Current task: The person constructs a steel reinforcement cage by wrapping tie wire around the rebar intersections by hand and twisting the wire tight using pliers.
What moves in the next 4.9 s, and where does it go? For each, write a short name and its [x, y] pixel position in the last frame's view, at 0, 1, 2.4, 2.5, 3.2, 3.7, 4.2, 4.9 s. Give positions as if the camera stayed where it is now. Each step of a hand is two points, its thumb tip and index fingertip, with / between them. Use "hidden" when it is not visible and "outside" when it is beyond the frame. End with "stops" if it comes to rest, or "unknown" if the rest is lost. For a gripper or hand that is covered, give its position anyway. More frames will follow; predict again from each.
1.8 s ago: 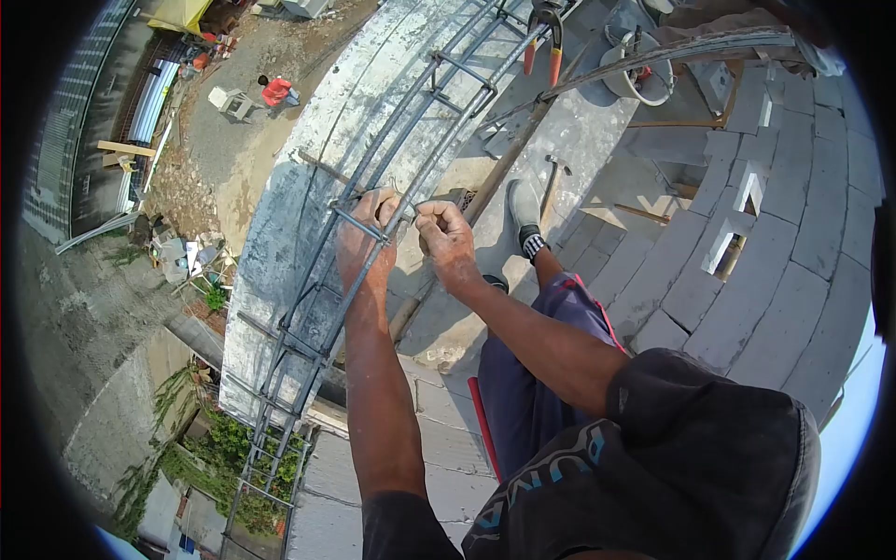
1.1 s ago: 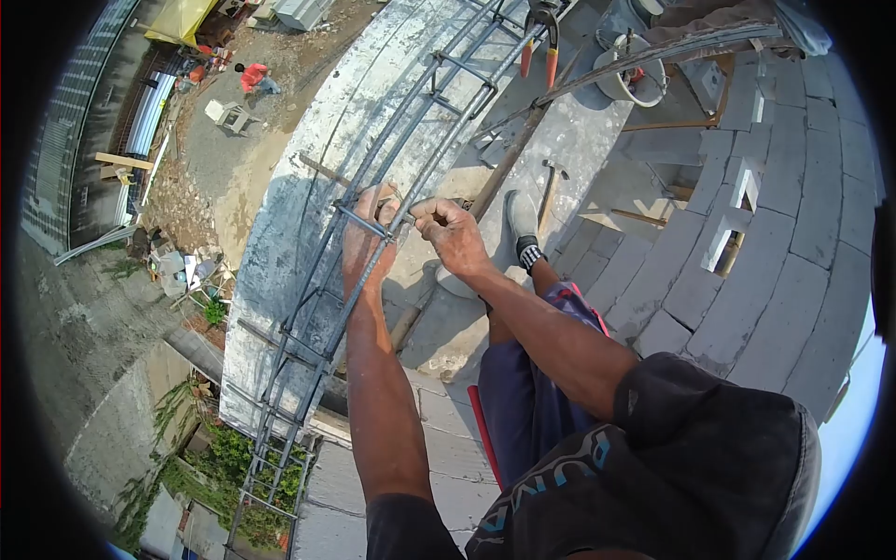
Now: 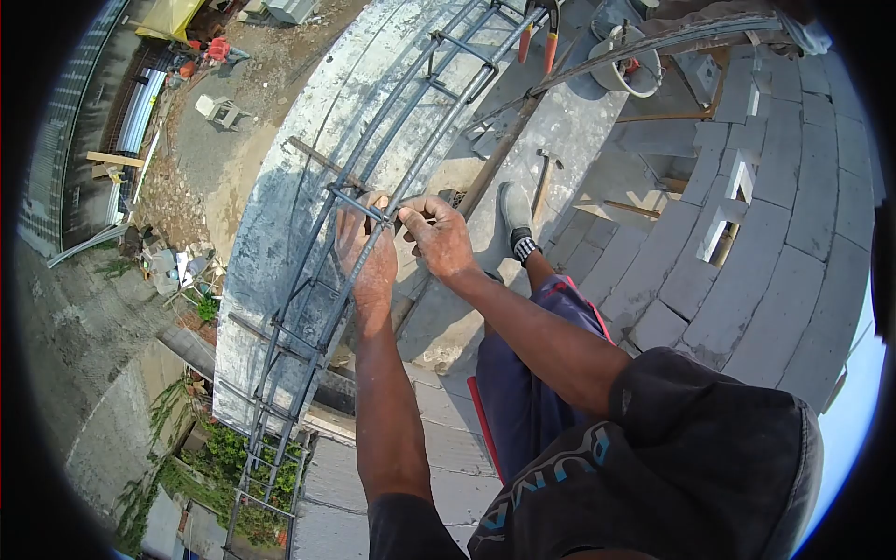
left hand: [381, 214]/[381, 201] [375, 231]/[371, 232] [390, 252]/[393, 233] [384, 247]/[387, 230] [394, 242]/[396, 224] [386, 224]/[383, 200] [386, 208]/[387, 195] [387, 207]/[388, 194]
right hand: [406, 212]/[404, 218] [409, 221]/[407, 219] [404, 218]/[404, 218] [403, 218]/[404, 218] [401, 226]/[406, 215] [407, 226]/[411, 221] [410, 226]/[415, 227] [397, 256]/[400, 255]

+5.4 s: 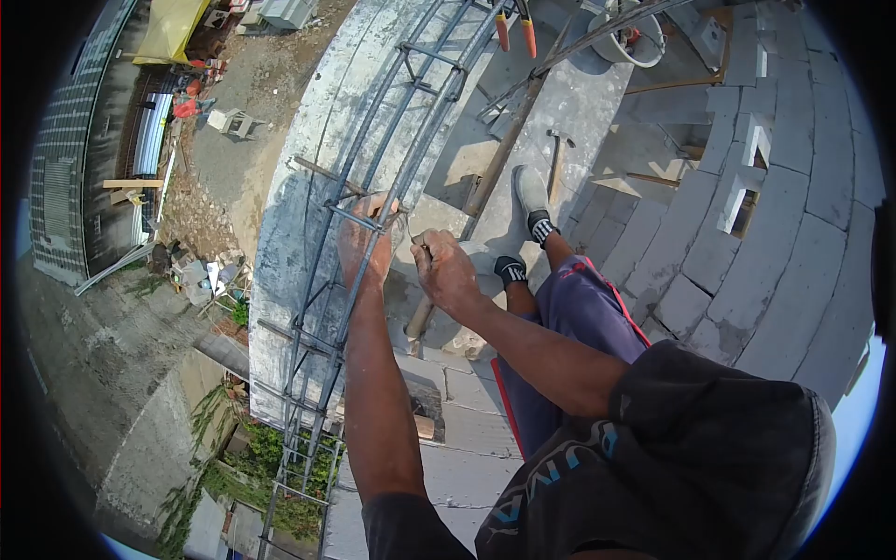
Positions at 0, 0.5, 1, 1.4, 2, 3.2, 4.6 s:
pliers with red and yellow handles: [512, 17] [512, 17] [512, 17] [512, 17] [512, 17] [515, 12] [451, 253]
right hand: [413, 250]/[419, 244] [401, 259]/[403, 252] [421, 240]/[416, 237] [433, 218]/[423, 227] [411, 219]/[403, 234] [513, 28]/[523, 15] [466, 306]/[456, 263]

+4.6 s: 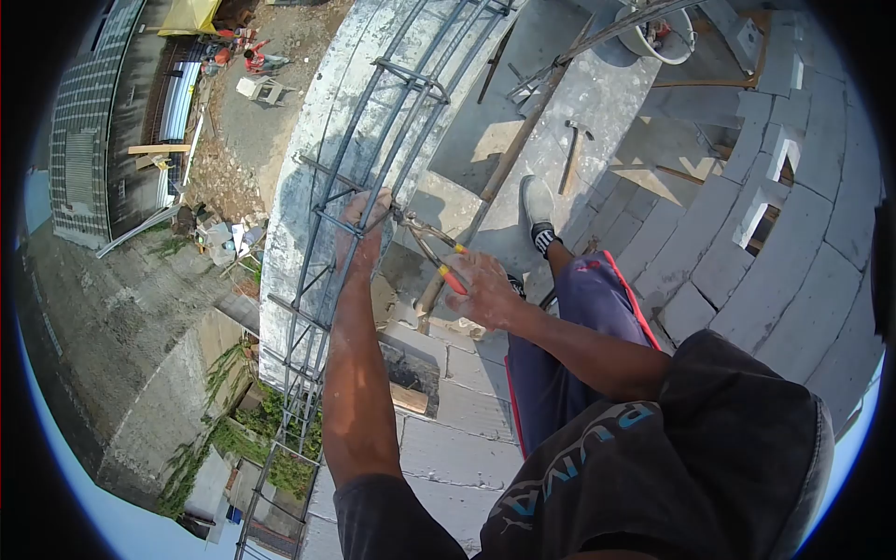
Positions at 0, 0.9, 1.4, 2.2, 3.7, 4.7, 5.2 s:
pliers with red and yellow handles: [438, 249] [421, 267] [420, 271] [425, 271] [420, 269] [423, 263] [429, 260]
right hand: [449, 299]/[445, 258] [422, 293]/[421, 290] [422, 301]/[420, 298] [446, 292]/[425, 307] [447, 272]/[412, 309] [418, 294]/[423, 312] [432, 291]/[449, 283]

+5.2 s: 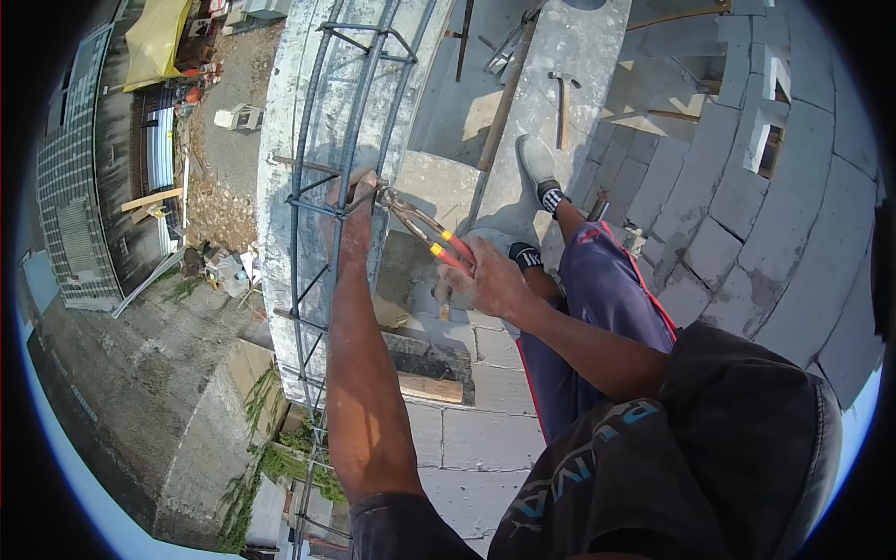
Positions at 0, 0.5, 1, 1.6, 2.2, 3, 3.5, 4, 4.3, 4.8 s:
pliers with red and yellow handles: [431, 235] [429, 246] [448, 227] [450, 225] [525, 217] outside outside stops
thin piece of tie wire: [379, 189] [378, 190] [387, 203] [387, 208] [436, 260] [457, 252] [423, 218] [456, 192] [436, 174] [363, 181]
left hand: [369, 178]/[368, 171] [370, 177]/[365, 166] [399, 219]/[379, 219] [393, 212]/[394, 215] [429, 274]/[431, 272] [460, 262]/[464, 258] [414, 238]/[419, 226] [427, 217]/[429, 212] [409, 193]/[417, 187] [332, 209]/[314, 207]
right hand: [439, 268]/[457, 256] [454, 243]/[423, 280] [455, 239]/[446, 271] [452, 239]/[449, 271] [580, 262]/[569, 249] outside outside [484, 187]/[473, 178] [448, 163]/[449, 154] [387, 136]/[383, 128]

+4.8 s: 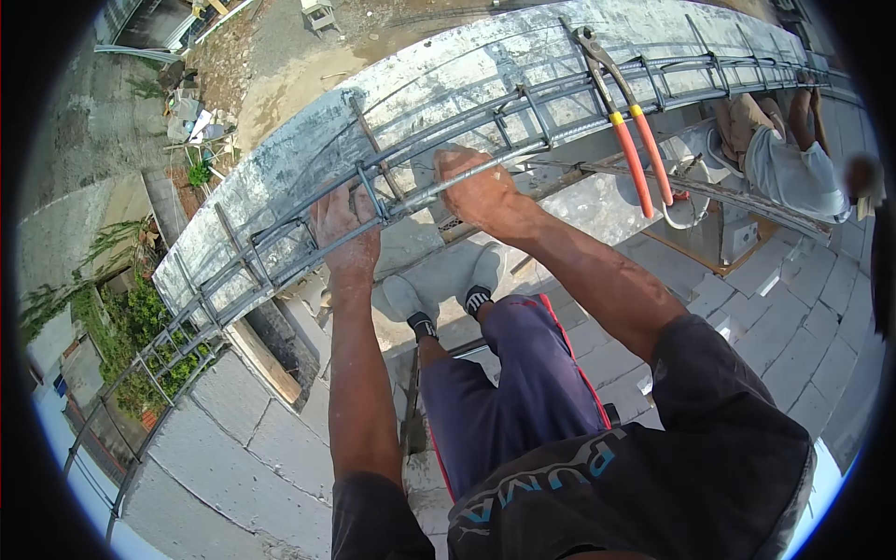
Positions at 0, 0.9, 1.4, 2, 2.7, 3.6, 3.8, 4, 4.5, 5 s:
thin piece of tie wire: [399, 193] [379, 161] [378, 169] [393, 178] [387, 172] [382, 165] [383, 161] [383, 165] [380, 167] [381, 152]
left hand: [358, 189]/[346, 173] [352, 168]/[352, 155] [350, 171]/[347, 165] [385, 191]/[379, 177] [370, 183]/[358, 170] [379, 168]/[372, 163] [377, 168]/[372, 164] [376, 171]/[370, 165] [377, 174]/[369, 165] [379, 164]/[373, 157]
right hand: [447, 181]/[449, 172] [404, 179]/[410, 172] [406, 177]/[410, 167] [405, 179]/[407, 171] [398, 169]/[402, 165] [403, 177]/[409, 159] [400, 163]/[422, 162] [395, 172]/[411, 170] [409, 171]/[390, 158] [398, 155]/[404, 141]

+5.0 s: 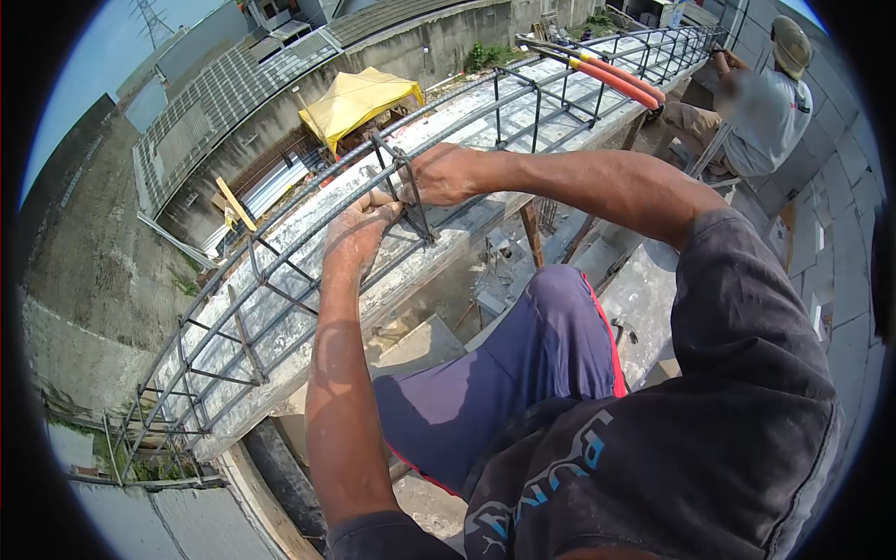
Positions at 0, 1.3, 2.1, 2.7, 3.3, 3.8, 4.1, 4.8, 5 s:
pliers with red and yellow handles: [584, 64] [576, 161] [466, 171] [456, 179] [467, 167] [465, 165] [462, 170] [471, 166] [459, 159]
right hand: [417, 200]/[421, 191] [613, 197]/[602, 195] [514, 182]/[500, 175] [506, 190]/[487, 176] [538, 175]/[519, 138] [520, 158]/[477, 118] [505, 163]/[528, 132] [492, 137]/[532, 140] [477, 121]/[519, 120]

